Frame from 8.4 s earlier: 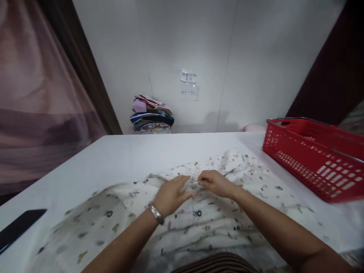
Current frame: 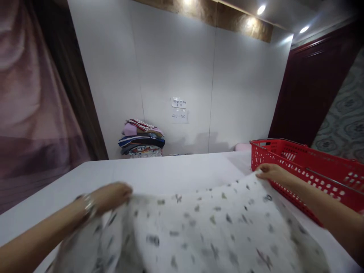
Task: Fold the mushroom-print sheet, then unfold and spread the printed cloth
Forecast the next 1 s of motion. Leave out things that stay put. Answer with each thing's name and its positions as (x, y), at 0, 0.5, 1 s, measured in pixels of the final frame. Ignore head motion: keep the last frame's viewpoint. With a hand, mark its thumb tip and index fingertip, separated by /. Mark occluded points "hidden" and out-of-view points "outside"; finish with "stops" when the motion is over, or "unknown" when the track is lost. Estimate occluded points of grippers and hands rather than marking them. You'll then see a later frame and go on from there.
white mushroom-print sheet: (196, 231) (188, 94) (194, 190)
right hand: (256, 176)/(260, 174) (285, 77)/(290, 70) (266, 198)/(265, 194)

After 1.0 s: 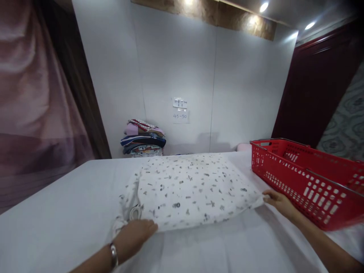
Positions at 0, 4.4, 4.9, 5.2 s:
white mushroom-print sheet: (191, 190) (186, 191) (195, 206) (199, 205)
right hand: (264, 198)/(263, 195) (230, 165)/(233, 164) (233, 181)/(233, 176) (232, 188)/(233, 182)

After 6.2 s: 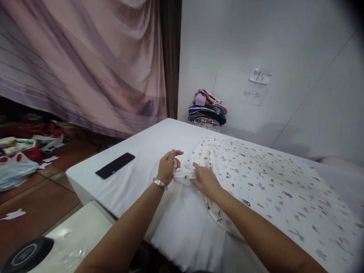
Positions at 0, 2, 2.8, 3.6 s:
white mushroom-print sheet: (259, 193) (240, 178) (233, 177) (226, 175)
left hand: (174, 150)/(180, 153) (192, 135)/(193, 133) (147, 150)/(147, 155) (142, 172)/(142, 171)
right hand: (193, 181)/(192, 166) (173, 176)/(177, 183) (151, 158)/(152, 164) (167, 183)/(164, 182)

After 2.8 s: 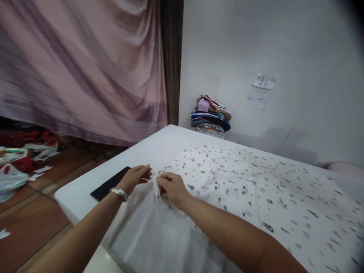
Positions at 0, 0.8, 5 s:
white mushroom-print sheet: (259, 201) (249, 199) (246, 185)
left hand: (152, 165)/(152, 171) (146, 192)/(146, 191) (200, 164)/(196, 156)
right hand: (158, 179)/(159, 185) (179, 210)/(174, 207) unknown

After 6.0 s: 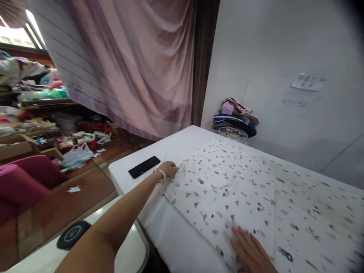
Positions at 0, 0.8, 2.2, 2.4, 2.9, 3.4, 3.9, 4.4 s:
white mushroom-print sheet: (267, 201) (259, 193) (263, 195) (263, 196) (262, 193) (256, 195) (252, 191) (264, 202)
left hand: (177, 168)/(176, 168) (166, 171)/(163, 172) (180, 166)/(177, 164) (177, 165)/(175, 165) (177, 166)/(173, 167) (163, 179)/(161, 176) (151, 184)/(151, 180) (174, 164)/(172, 164)
right hand: (234, 271)/(226, 239) (208, 244)/(200, 221) (204, 238)/(195, 227) (206, 237)/(197, 224) (200, 252)/(192, 224) (200, 250)/(192, 226) (188, 228)/(183, 222) (233, 232)/(227, 213)

